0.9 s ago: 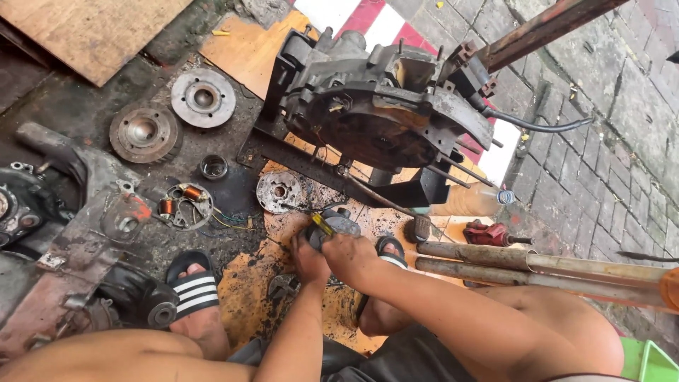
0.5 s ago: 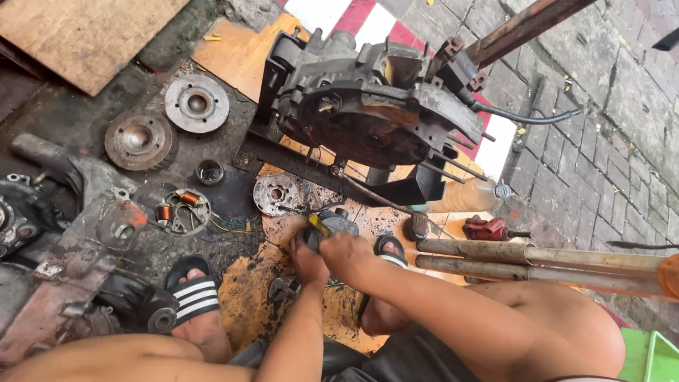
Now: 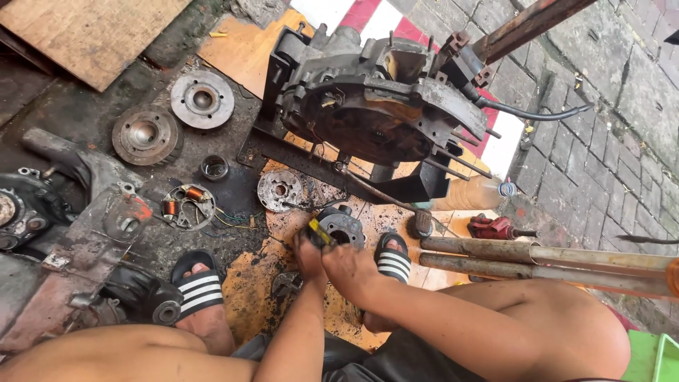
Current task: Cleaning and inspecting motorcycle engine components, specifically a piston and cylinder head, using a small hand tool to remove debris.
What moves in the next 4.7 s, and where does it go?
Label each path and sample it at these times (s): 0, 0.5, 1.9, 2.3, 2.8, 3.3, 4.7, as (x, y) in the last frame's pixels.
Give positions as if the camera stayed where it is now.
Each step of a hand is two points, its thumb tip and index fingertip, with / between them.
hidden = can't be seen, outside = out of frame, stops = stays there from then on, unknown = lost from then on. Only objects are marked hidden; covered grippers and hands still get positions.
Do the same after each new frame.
yellow utility knife: (319, 232) (329, 221) (332, 222) (316, 213) (320, 213) (320, 218) (320, 201)
left hand: (334, 247)/(315, 232) (335, 239)/(313, 228) (332, 242)/(311, 232) (333, 239)/(312, 228) (334, 237)/(315, 228) (333, 239)/(313, 224) (334, 231)/(318, 221)
right hand: (337, 259)/(338, 262) (348, 254)/(349, 253) (353, 247)/(348, 248) (342, 244)/(339, 242) (336, 235)/(336, 238) (347, 249)/(339, 240) (345, 232)/(332, 215)

